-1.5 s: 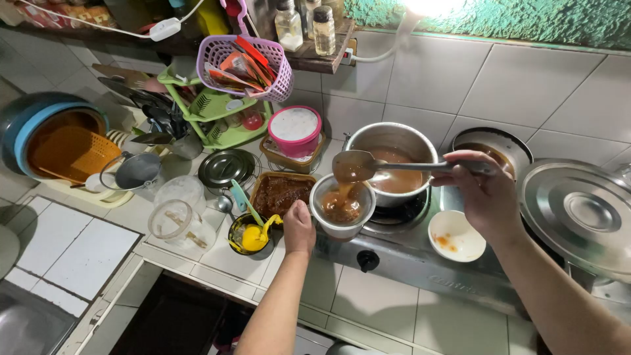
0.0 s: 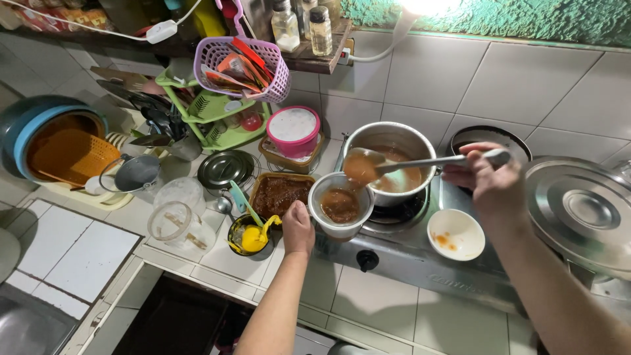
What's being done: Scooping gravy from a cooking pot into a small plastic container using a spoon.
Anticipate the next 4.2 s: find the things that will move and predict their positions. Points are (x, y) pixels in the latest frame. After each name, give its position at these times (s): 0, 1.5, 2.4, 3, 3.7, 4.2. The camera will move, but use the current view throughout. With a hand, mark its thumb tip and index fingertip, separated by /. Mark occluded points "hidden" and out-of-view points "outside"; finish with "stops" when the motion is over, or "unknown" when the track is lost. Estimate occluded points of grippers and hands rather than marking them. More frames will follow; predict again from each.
large metal serving spoon: (412, 164) (406, 229) (379, 225) (375, 229) (385, 220) (389, 226)
right hand: (476, 155)/(469, 149) (459, 273)/(437, 255) (421, 270)/(402, 253) (420, 284)/(400, 265) (420, 245)/(401, 233) (425, 249)/(405, 239)

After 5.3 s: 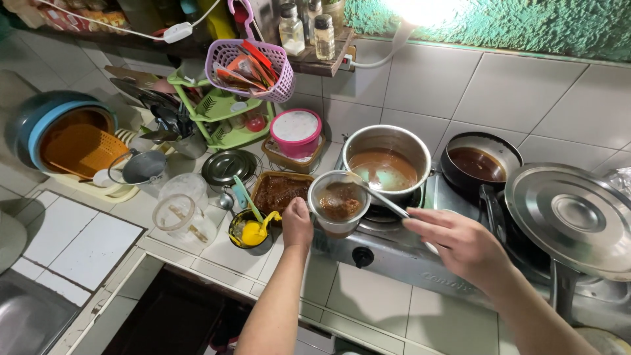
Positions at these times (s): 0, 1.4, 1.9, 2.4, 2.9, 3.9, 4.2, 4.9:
large metal serving spoon: (386, 202) (393, 219) (398, 221) (399, 221) (400, 220) (421, 152) (405, 172) (411, 155)
right hand: (429, 241)/(408, 223) (444, 256)/(418, 240) (450, 261)/(425, 245) (453, 258)/(431, 244) (453, 257)/(430, 243) (444, 156)/(438, 151) (435, 161)/(430, 160) (469, 148)/(457, 142)

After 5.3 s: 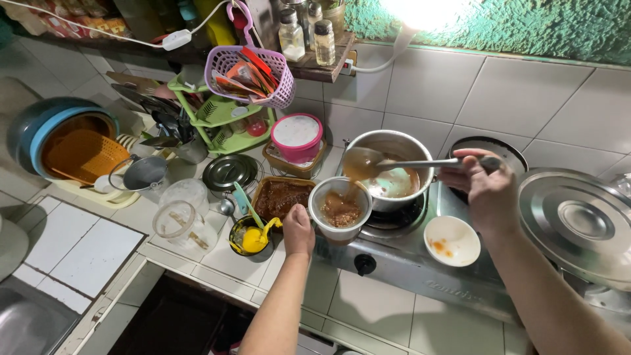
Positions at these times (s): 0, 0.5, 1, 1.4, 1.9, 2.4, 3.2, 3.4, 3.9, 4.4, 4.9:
large metal serving spoon: (414, 165) (413, 180) (423, 176) (417, 169) (417, 162) (415, 183) (407, 172) (412, 168) (419, 181) (435, 171) (407, 172)
right hand: (475, 156)/(462, 154) (441, 172)/(437, 169) (478, 162)/(470, 164) (472, 161)/(461, 156) (475, 155)/(465, 151) (452, 169)/(445, 168) (452, 160)/(443, 156) (465, 158)/(455, 155) (448, 173)/(442, 170) (489, 157)/(480, 160) (453, 165)/(447, 162)

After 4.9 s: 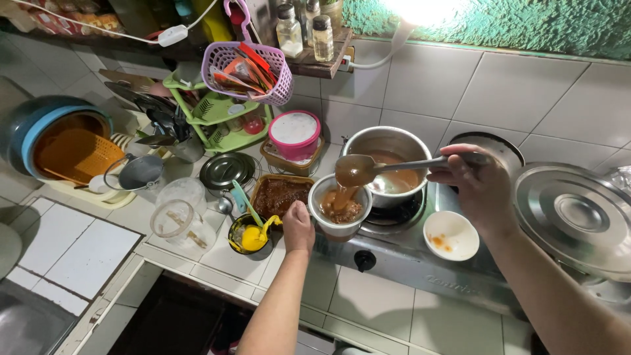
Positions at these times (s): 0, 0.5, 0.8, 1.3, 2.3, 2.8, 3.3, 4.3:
large metal serving spoon: (406, 166) (424, 164) (414, 181) (428, 159) (388, 223) (397, 226) (391, 225) (383, 223)
right hand: (452, 158)/(445, 155) (456, 159)/(451, 156) (451, 165)/(445, 166) (485, 145)/(475, 145) (436, 262)/(412, 246) (448, 268)/(421, 250) (440, 267)/(415, 250) (422, 265)/(408, 242)

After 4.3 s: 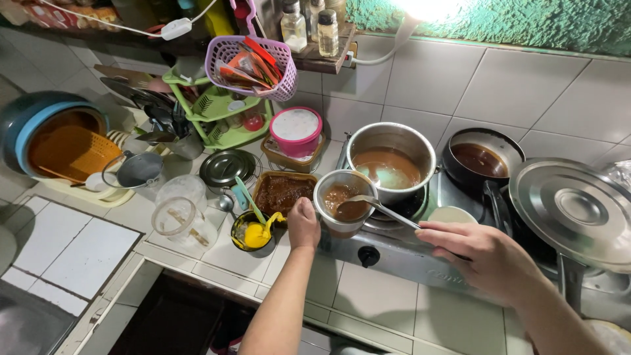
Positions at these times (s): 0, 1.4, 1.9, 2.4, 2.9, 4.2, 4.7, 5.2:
large metal serving spoon: (394, 215) (385, 197) (393, 200) (397, 211) (401, 219) (403, 202) (434, 170) (424, 161)
right hand: (435, 256)/(421, 234) (421, 226)/(404, 214) (437, 237)/(420, 218) (439, 246)/(419, 227) (448, 259)/(424, 238) (463, 241)/(444, 226) (486, 184)/(480, 174) (449, 157)/(445, 157)

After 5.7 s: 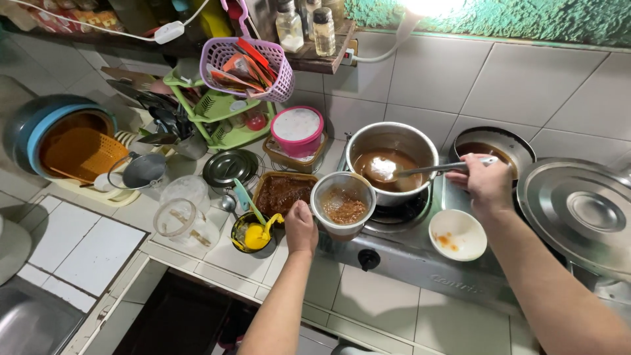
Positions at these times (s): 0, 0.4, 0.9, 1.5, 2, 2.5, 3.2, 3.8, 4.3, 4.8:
large metal serving spoon: (426, 170) (424, 157) (423, 151) (421, 178) (436, 153) (417, 160) (420, 177) (423, 158) (424, 153) (419, 175)
right hand: (472, 155)/(467, 159) (482, 145)/(469, 144) (471, 141)/(460, 143) (459, 158)/(452, 164) (493, 138)/(485, 138) (469, 148)/(458, 149) (458, 159)/(454, 162) (480, 152)/(470, 145) (475, 143)/(462, 145) (452, 158)/(448, 161)

